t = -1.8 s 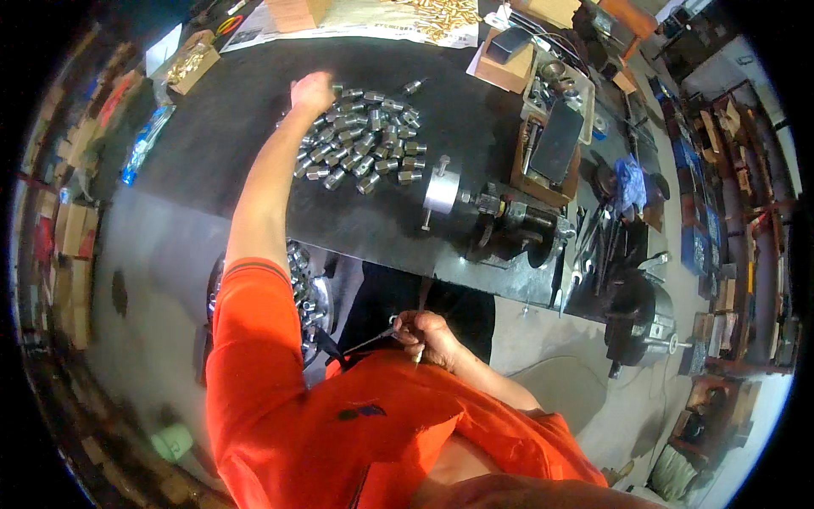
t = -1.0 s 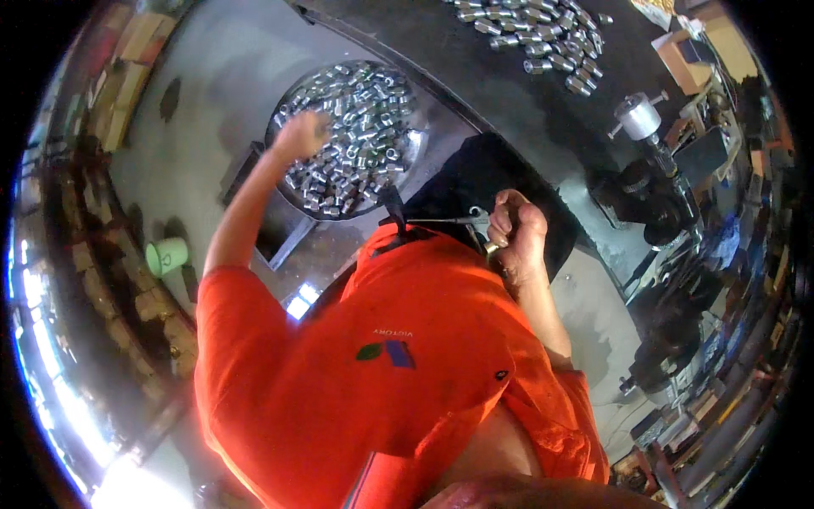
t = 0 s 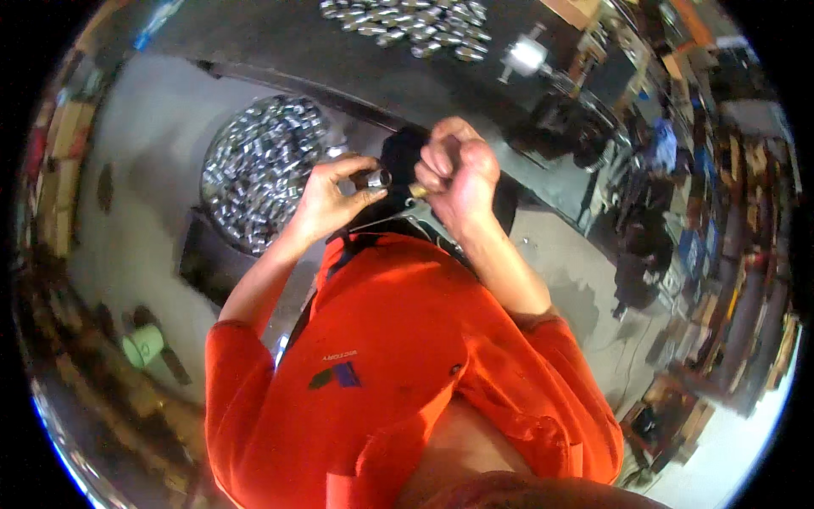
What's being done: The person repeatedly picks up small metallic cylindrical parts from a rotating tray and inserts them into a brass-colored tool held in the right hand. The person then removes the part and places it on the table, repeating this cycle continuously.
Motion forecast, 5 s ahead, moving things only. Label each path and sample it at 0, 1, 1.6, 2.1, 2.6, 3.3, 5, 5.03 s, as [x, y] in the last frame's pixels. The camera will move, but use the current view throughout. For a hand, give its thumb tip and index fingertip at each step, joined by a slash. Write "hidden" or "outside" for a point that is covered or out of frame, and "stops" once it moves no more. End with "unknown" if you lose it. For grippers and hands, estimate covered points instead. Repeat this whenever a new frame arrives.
brass-tipped hand tool: [422, 188] [450, 165] [439, 161] [439, 154] [439, 194] [447, 212] [421, 198] [414, 191]
steel cylindrical fitting: [373, 179] [424, 171] [421, 166] [420, 159] [377, 24] hidden hidden hidden
steel cylindrical fitting: hidden hidden hidden hidden hidden hidden [301, 170] [329, 176]
left hand: [381, 191]/[380, 168] [423, 182]/[423, 159] [417, 180]/[419, 154] [416, 170]/[414, 150] [383, 33]/[377, 19] [317, 1]/outside [297, 161]/[306, 156] [312, 162]/[322, 157]
right hand: [460, 145]/[442, 138] [474, 135]/[467, 127] [471, 134]/[464, 128] [467, 124]/[458, 119] [456, 156]/[446, 153] [467, 170]/[454, 169] [436, 148]/[422, 146] [438, 145]/[425, 143]

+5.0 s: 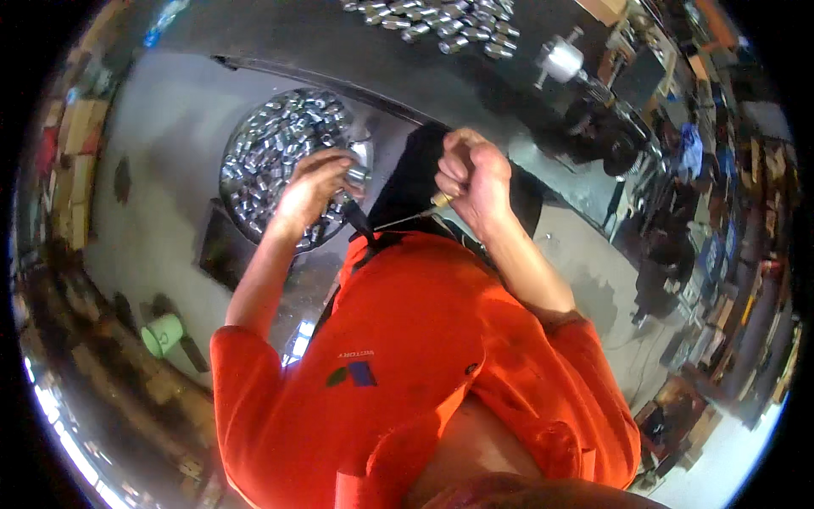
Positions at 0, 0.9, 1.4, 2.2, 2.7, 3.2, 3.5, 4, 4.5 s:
brass-tipped hand tool: [444, 196] [476, 157] [473, 194] [469, 209] [464, 216] [466, 219] [465, 221] [461, 219] [474, 183]
steel cylindrical fitting: [355, 176] [457, 157] outside hidden hidden hidden hidden hidden hidden
steel cylindrical fitting: hidden hidden hidden hidden hidden [273, 169] [275, 169] [283, 172] [449, 188]
left hand: [337, 162]/[346, 156] [441, 166]/[442, 153] outside [251, 84]/[248, 75] [284, 170]/[275, 170] [281, 172]/[275, 165] [282, 174]/[273, 169] [288, 164]/[294, 163] [430, 173]/[442, 190]
right hand: [469, 149]/[455, 147] [515, 123]/[507, 118] [504, 162]/[497, 155] [497, 169]/[488, 165] [490, 171]/[479, 168] [491, 175]/[478, 173] [489, 178]/[475, 174] [479, 176]/[466, 171] [519, 154]/[510, 144]

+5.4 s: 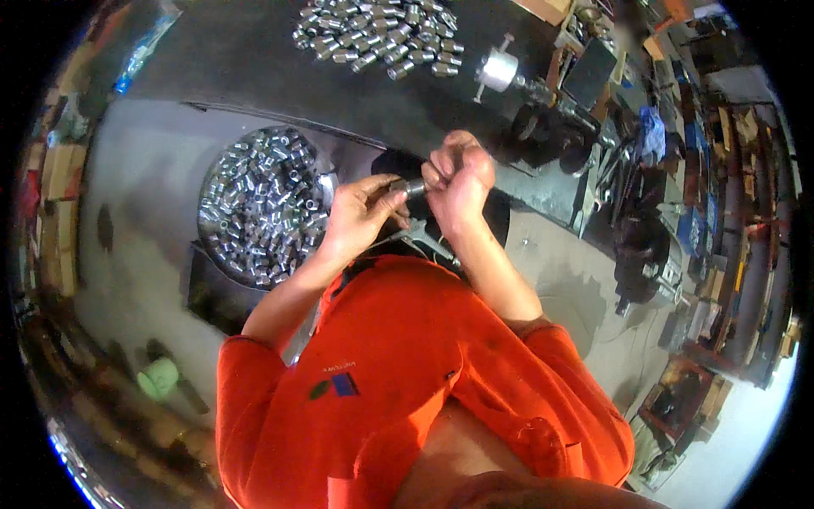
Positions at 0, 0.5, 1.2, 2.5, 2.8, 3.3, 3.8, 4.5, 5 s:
brass-tipped hand tool: [429, 183] [426, 208] [434, 219] [429, 185] [432, 184] [437, 198] [456, 223] [437, 228] [424, 238]
steel cylindrical fitting: [408, 188] [304, 31] hidden hidden hidden hidden hidden hidden hidden
steel cylindrical fitting: hidden hidden hidden [405, 193] [410, 190] [364, 108] outside hidden hidden
left hand: [399, 192]/[402, 185] [312, 30]/[305, 44] [223, 114]/[222, 106] [399, 210]/[399, 181] [405, 205]/[405, 177] [364, 118]/[361, 96] outside [230, 127]/[228, 120] [247, 204]/[241, 200]
right hand: [466, 143]/[455, 140] [454, 169]/[445, 166] [457, 177]/[448, 174] [471, 152]/[459, 140] [467, 152]/[452, 144] [475, 161]/[463, 159] [485, 192]/[475, 188] [459, 188]/[450, 183] [441, 196]/[431, 191]

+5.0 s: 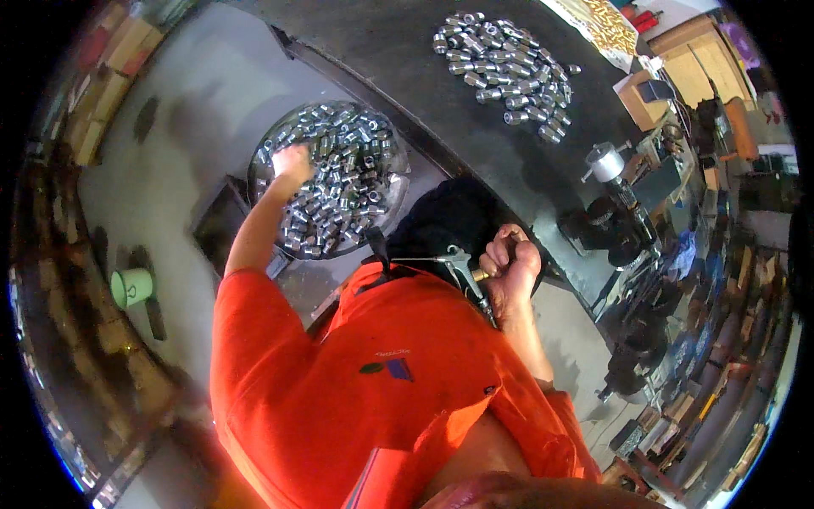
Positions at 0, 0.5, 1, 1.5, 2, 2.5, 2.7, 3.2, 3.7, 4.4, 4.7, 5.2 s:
brass-tipped hand tool: [483, 272] [494, 254] [520, 251] [521, 237] [523, 236] [501, 267] [509, 269] [502, 270] [482, 270] [476, 278] [477, 277] [502, 242]
steel cylindrical fitting: hidden [442, 215] [488, 244] [499, 232] [473, 204] [555, 42] [545, 44] hidden hidden hidden hidden hidden
steel cylindrical fitting: hidden hidden hidden hidden hidden hidden hidden hidden hidden [327, 146] [325, 148] [449, 207]
left hand: [308, 166]/[303, 158] [431, 206]/[446, 206] [481, 213]/[487, 245] [499, 222]/[499, 224] [471, 202]/[477, 196] [547, 45]/[555, 40] [541, 45]/[546, 43] [520, 35]/[522, 27] [326, 150]/[317, 140] [331, 152]/[323, 136] [329, 153]/[329, 133] [448, 226]/[452, 202]
right hand: [513, 243]/[507, 235] [536, 226]/[524, 216] [567, 238]/[556, 227] [556, 224]/[551, 214] [556, 225]/[554, 220] [527, 248]/[524, 240] [533, 254]/[532, 246] [532, 251]/[525, 243] [511, 246]/[506, 236] [506, 251]/[498, 242] [504, 250]/[498, 240] [549, 222]/[534, 210]

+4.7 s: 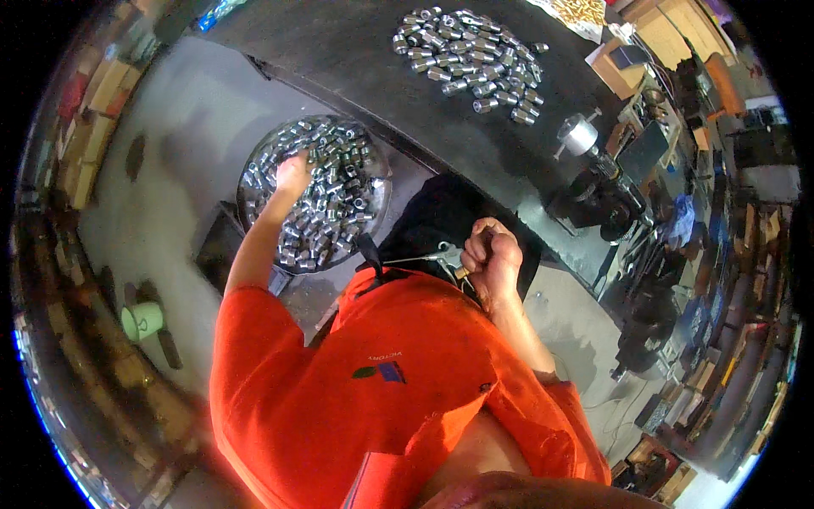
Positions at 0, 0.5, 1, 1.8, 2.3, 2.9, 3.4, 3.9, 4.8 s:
brass-tipped hand tool: [464, 270] [478, 232] [496, 230] [502, 217] [475, 243] [498, 260] [481, 262] [467, 263] [502, 240]
steel cylindrical fitting: [309, 163] [428, 205] [468, 225] [478, 214] [455, 127] [525, 46] hidden hidden hidden
steel cylindrical fitting: hidden hidden hidden hidden hidden hidden hidden [302, 162] [473, 236]
left hand: [313, 167]/[310, 148] [429, 223]/[430, 199] [469, 238]/[473, 215] [475, 228]/[476, 213] [451, 138]/[452, 119] [518, 41]/[522, 41] [391, 50]/[393, 42] [308, 164]/[296, 162] [464, 223]/[471, 227]
right hand: [489, 239]/[481, 230] [525, 205]/[507, 195] [530, 214]/[521, 197] [534, 194]/[530, 187] [508, 215]/[503, 208] [519, 240]/[516, 231] [506, 236]/[501, 227] [493, 231]/[480, 225] [547, 225]/[540, 214]

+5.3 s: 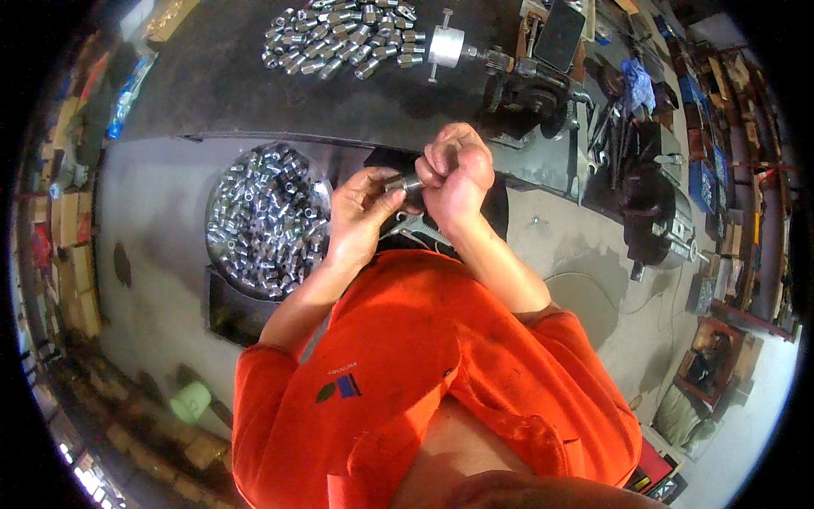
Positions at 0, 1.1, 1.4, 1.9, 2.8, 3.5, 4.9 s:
brass-tipped hand tool: [424, 179] [456, 212] [455, 214] [433, 222] [416, 229] [423, 190] [419, 211]
steel cylindrical fitting: [404, 185] outside hidden hidden hidden hidden hidden
steel cylindrical fitting: hidden hidden hidden hidden [267, 200] [406, 198] [362, 90]
left hand: [402, 193]/[399, 176] [416, 0]/outside outside [238, 173]/[235, 169] [273, 196]/[274, 196] [384, 188]/[403, 204] [362, 102]/[360, 84]
right hand: [458, 149]/[447, 141] [481, 179]/[474, 173] [477, 180]/[469, 174] [448, 177]/[440, 177] [428, 185]/[416, 181] [464, 154]/[450, 145] [442, 175]/[435, 168]

